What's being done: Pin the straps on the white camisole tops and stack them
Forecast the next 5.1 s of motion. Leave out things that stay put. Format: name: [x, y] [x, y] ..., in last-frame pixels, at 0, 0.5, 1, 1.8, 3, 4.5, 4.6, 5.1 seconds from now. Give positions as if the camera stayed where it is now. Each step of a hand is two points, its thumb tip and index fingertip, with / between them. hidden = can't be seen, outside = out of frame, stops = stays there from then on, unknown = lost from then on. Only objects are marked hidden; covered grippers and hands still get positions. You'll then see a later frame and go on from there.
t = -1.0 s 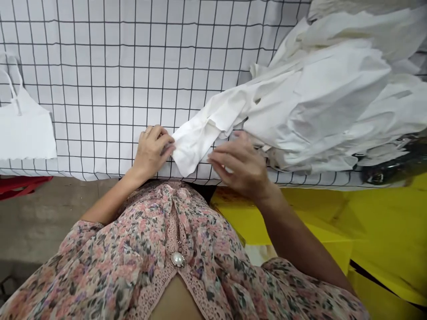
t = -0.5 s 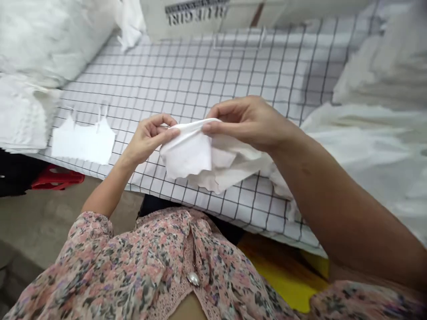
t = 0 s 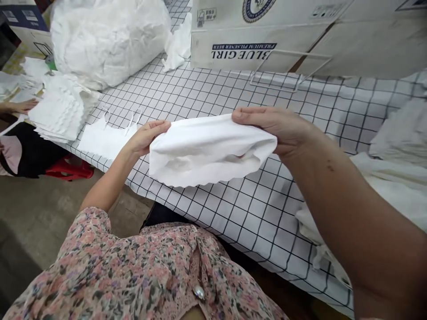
white camisole top with scalloped hem: [210, 149] [206, 155] [211, 154] [210, 156] [244, 151] [282, 127] [264, 144] [286, 138]
left hand: [177, 124]/[170, 134] [182, 136]/[179, 139] [184, 131]/[180, 137] [179, 155]/[175, 152] [185, 143]/[182, 141] [285, 93]/[276, 112] [306, 114]/[298, 115] [237, 107]/[209, 129]
right hand: [220, 123]/[230, 126] [227, 148]/[233, 142] [239, 141]/[248, 140] [249, 146]/[247, 152] [315, 157]/[317, 141] [390, 84]/[331, 90] [372, 84]/[321, 96] outside

